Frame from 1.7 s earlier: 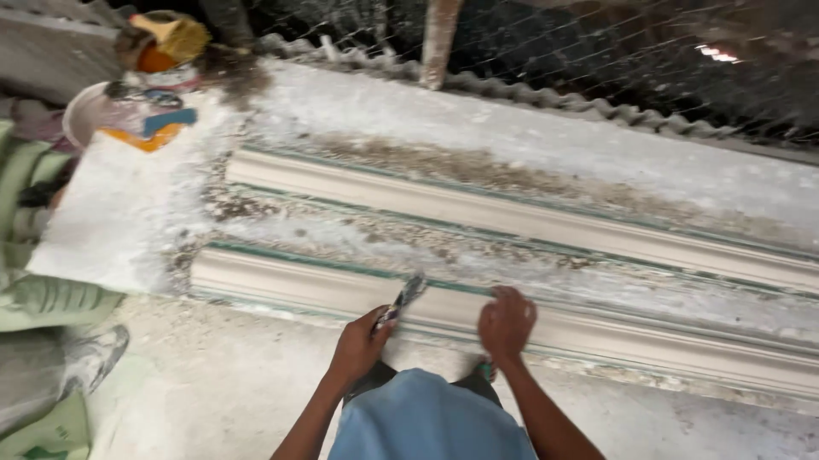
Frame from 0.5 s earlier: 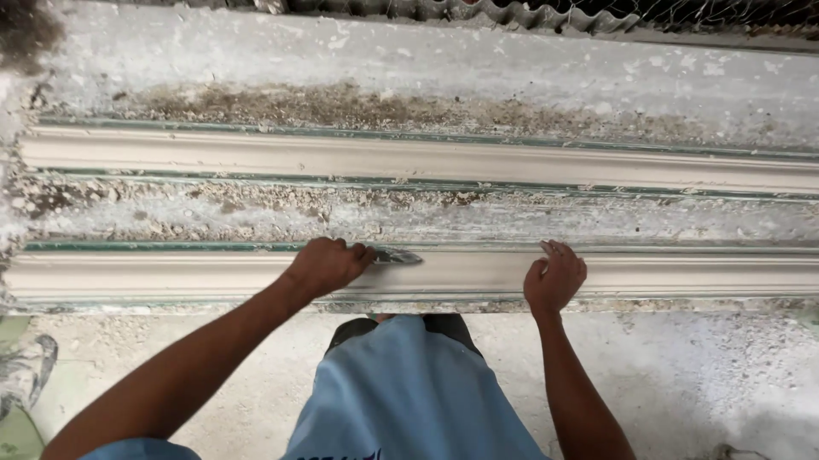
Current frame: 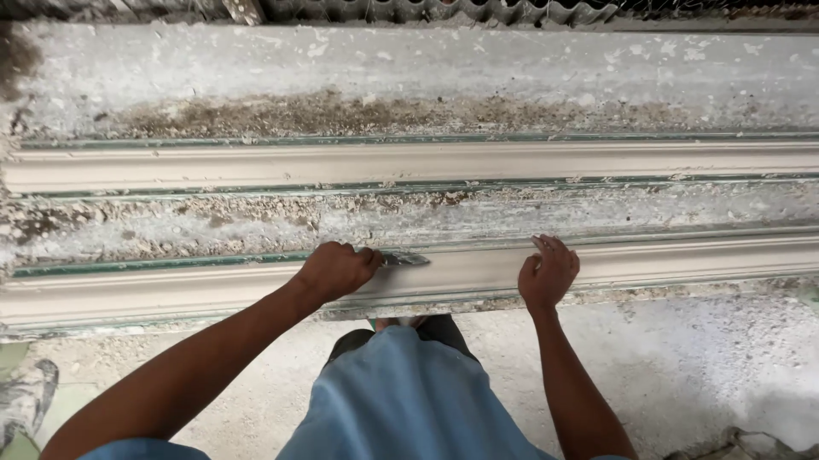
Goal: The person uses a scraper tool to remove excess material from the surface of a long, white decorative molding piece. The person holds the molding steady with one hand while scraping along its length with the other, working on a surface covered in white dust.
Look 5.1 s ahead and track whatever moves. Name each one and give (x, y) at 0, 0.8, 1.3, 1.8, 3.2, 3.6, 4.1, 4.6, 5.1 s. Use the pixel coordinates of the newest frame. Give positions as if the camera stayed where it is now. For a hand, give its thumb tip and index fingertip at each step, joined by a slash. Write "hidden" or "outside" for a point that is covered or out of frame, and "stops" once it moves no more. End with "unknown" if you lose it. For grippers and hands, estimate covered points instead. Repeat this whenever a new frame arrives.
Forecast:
metal scraper with dark handle: (392, 259) (369, 257) (381, 256) (345, 254) (356, 342) (384, 311) (386, 266) (409, 253) (407, 247)
left hand: (356, 262)/(372, 256) (328, 260)/(343, 257) (343, 258)/(357, 254) (329, 261)/(321, 257) (376, 365)/(377, 358) (397, 334)/(400, 331) (378, 297)/(373, 282) (385, 266)/(388, 249) (382, 257)/(385, 245)
right hand: (538, 256)/(531, 239) (542, 257)/(536, 240) (541, 255)/(537, 239) (539, 253)/(533, 237) (414, 268)/(400, 269) (432, 266)/(423, 267) (534, 267)/(520, 266) (597, 276)/(601, 264) (595, 275)/(601, 262)

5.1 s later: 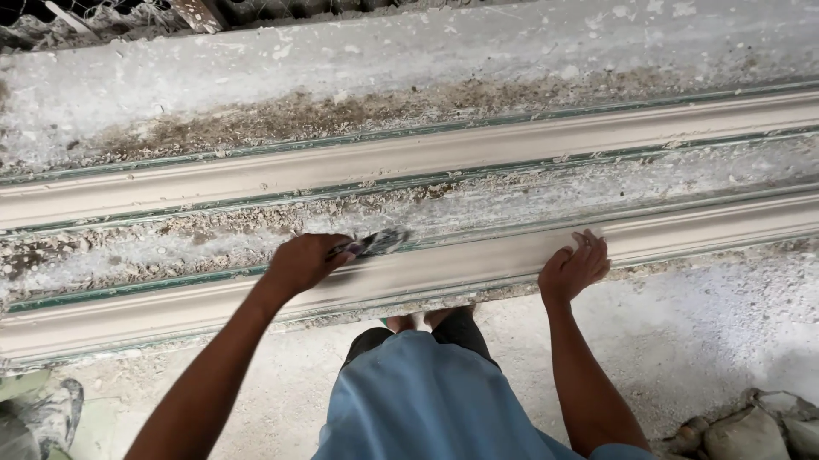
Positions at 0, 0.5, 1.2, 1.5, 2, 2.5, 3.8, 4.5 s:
metal scraper with dark handle: (369, 245) (402, 244) (418, 241) (390, 245) (409, 251) (424, 254) (463, 246) (497, 242)
left hand: (342, 258)/(346, 246) (380, 259)/(382, 248) (395, 254)/(395, 244) (368, 259)/(368, 248) (378, 265)/(388, 250) (385, 268)/(407, 255) (436, 253)/(440, 254) (468, 245)/(469, 249)

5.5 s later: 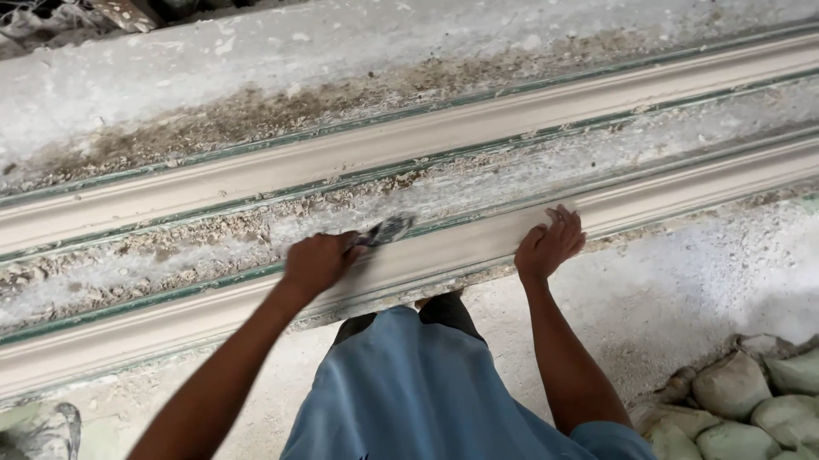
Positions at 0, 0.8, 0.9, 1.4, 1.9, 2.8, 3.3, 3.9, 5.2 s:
metal scraper with dark handle: (380, 233) (425, 223) (446, 218) (443, 224) (433, 232) (483, 226) (501, 223) (492, 231) (533, 219)
left hand: (356, 252)/(355, 242) (406, 240)/(400, 231) (427, 235)/(423, 226) (424, 240)/(420, 230) (400, 252)/(405, 238) (449, 233)/(456, 229) (470, 225)/(471, 228) (456, 238)/(463, 235) (503, 224)/(503, 232)
right hand: (538, 229)/(545, 212) (539, 230)/(544, 213) (540, 230)/(545, 214) (540, 231)/(544, 214) (555, 220)/(557, 197) (577, 215)/(576, 195) (580, 216)/(577, 197) (580, 221)/(580, 201) (584, 219)/(588, 200)

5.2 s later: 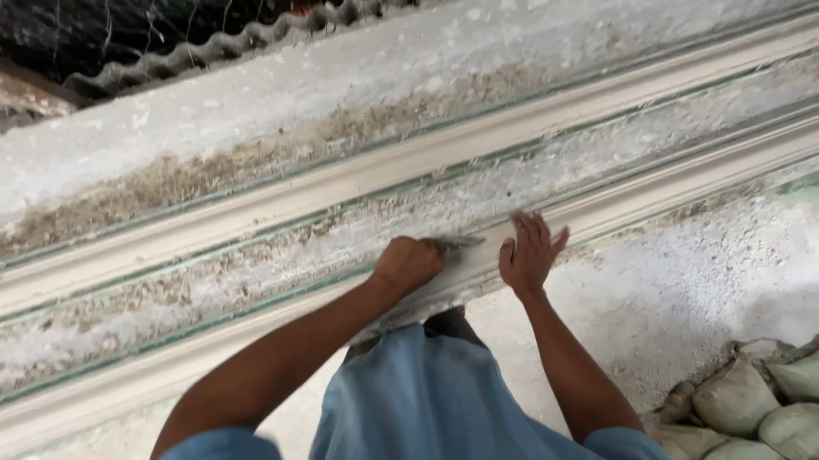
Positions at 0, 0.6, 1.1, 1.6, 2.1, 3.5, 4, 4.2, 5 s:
metal scraper with dark handle: (452, 244) (445, 251) (461, 248) (442, 246) (446, 239) (474, 230) (481, 229) (455, 237) (496, 225)
left hand: (423, 251)/(425, 259) (415, 262)/(417, 264) (435, 256)/(435, 263) (417, 261)/(416, 266) (426, 257)/(434, 247) (453, 247)/(463, 235) (465, 242)/(471, 232) (440, 248)/(446, 239) (481, 232)/(488, 225)

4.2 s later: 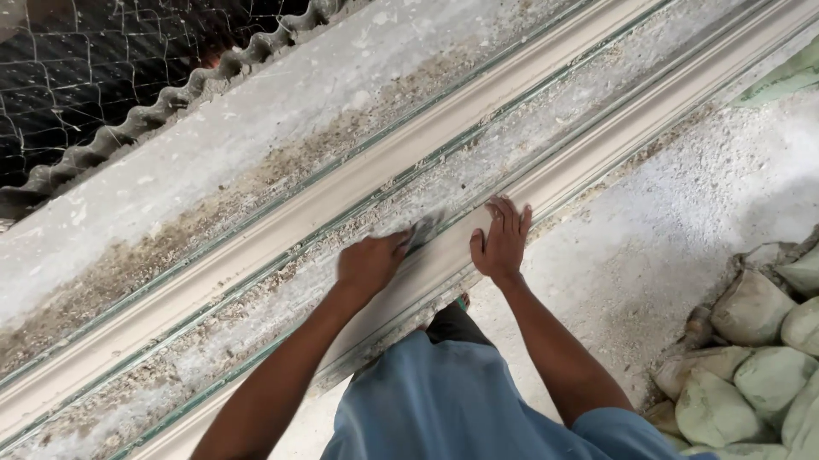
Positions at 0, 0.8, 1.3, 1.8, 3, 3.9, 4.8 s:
metal scraper with dark handle: (416, 235) (453, 212) (461, 198) (473, 190) (504, 199) (508, 204) (517, 193)
left hand: (403, 250)/(408, 239) (440, 223)/(446, 214) (443, 213)/(448, 204) (457, 201)/(462, 196) (475, 214)/(481, 210) (477, 223)/(485, 212) (485, 207)/(491, 203)
right hand: (476, 230)/(484, 205) (477, 229)/(485, 206) (476, 230)/(484, 210) (475, 226)/(486, 214) (559, 178)/(560, 167) (567, 157)/(564, 137) (574, 155)/(569, 139)

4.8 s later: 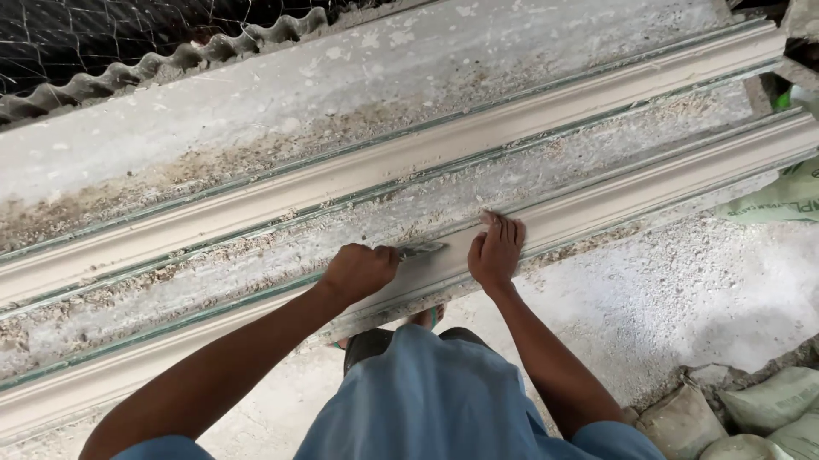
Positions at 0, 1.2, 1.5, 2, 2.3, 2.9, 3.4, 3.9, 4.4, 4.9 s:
metal scraper with dark handle: (415, 250) (424, 243) (370, 248) (383, 243) (308, 264) (374, 245) (432, 231) (427, 248) (459, 240) (476, 229)
left hand: (377, 255)/(387, 252) (385, 253)/(394, 250) (349, 263)/(346, 260) (365, 258)/(364, 252) (289, 277)/(286, 270) (357, 257)/(352, 252) (418, 240)/(413, 236) (382, 272)/(416, 256) (420, 255)/(446, 243) (436, 245)/(461, 236)
right hand: (483, 231)/(481, 213) (492, 234)/(495, 216) (491, 230)/(491, 217) (491, 231)/(486, 212) (491, 230)/(487, 212) (495, 235)/(492, 216) (492, 240)/(495, 218) (494, 240)/(495, 221) (524, 236)/(534, 216) (521, 235)/(538, 217)

